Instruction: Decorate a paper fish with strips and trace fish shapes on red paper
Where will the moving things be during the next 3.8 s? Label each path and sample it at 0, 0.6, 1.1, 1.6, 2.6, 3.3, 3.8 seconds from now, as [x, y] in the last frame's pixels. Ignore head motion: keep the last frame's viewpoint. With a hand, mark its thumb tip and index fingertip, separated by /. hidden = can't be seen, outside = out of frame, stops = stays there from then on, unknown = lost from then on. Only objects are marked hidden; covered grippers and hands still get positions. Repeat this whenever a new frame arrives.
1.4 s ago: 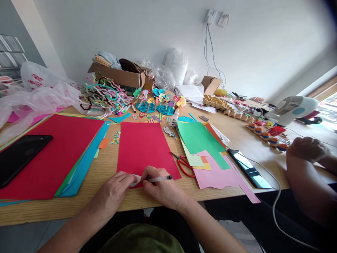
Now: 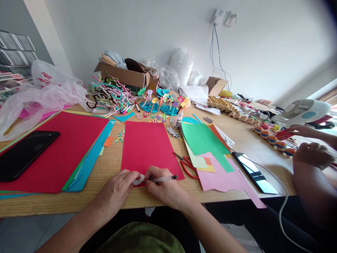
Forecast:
pen with black cap end: [162, 179] [161, 179] [159, 180] [156, 180] [182, 185] stops
right hand: [150, 183]/[145, 185] [149, 184]/[144, 186] [147, 185]/[141, 187] [144, 186]/[139, 188] [167, 178]/[164, 177] stops

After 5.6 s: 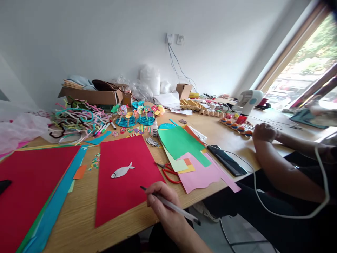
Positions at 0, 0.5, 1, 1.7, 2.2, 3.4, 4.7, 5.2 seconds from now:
pen with black cap end: [170, 204] [162, 217] [139, 217] [131, 219] [129, 218] [130, 219] [129, 217] [131, 218]
right hand: [149, 196]/[147, 196] [141, 208]/[137, 208] [122, 213]/[120, 215] [117, 214]/[111, 216] [115, 213]/[111, 216] [118, 214]/[113, 217] [115, 212]/[112, 217] [118, 217]/[115, 222]

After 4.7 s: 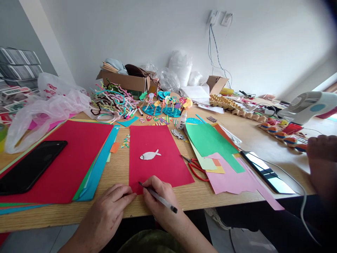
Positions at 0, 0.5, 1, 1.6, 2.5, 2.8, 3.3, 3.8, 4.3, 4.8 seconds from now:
right hand: [146, 190]/[143, 192] [149, 195]/[147, 197] [146, 189]/[143, 190] [150, 194]/[148, 198] [149, 195]/[147, 198] [148, 193]/[146, 196] [146, 193]/[143, 196] stops

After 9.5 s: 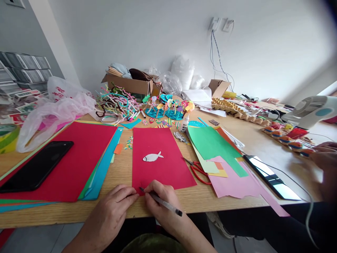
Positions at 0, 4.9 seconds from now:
striped white paper fish: [181, 138] [192, 154]
left hand: [122, 202]/[142, 196] [186, 158]/[186, 154]

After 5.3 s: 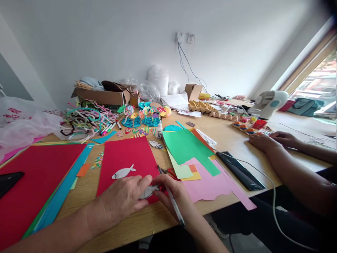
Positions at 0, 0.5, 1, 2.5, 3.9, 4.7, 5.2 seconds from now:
pen with black cap end: [172, 198] [169, 197] [166, 200] [162, 201] [161, 202] [184, 197] [166, 206]
striped white paper fish: [149, 191] [146, 195] stops
left hand: [144, 199]/[151, 184] [109, 214]/[125, 204] [116, 217]/[133, 211] [87, 251]/[102, 227] [117, 207]/[138, 203] stops
right hand: [155, 191]/[151, 185] [155, 193]/[151, 190] [154, 195]/[149, 191] [152, 195]/[146, 191] [152, 195]/[144, 192] [170, 180]/[166, 180] [155, 195]/[151, 193]

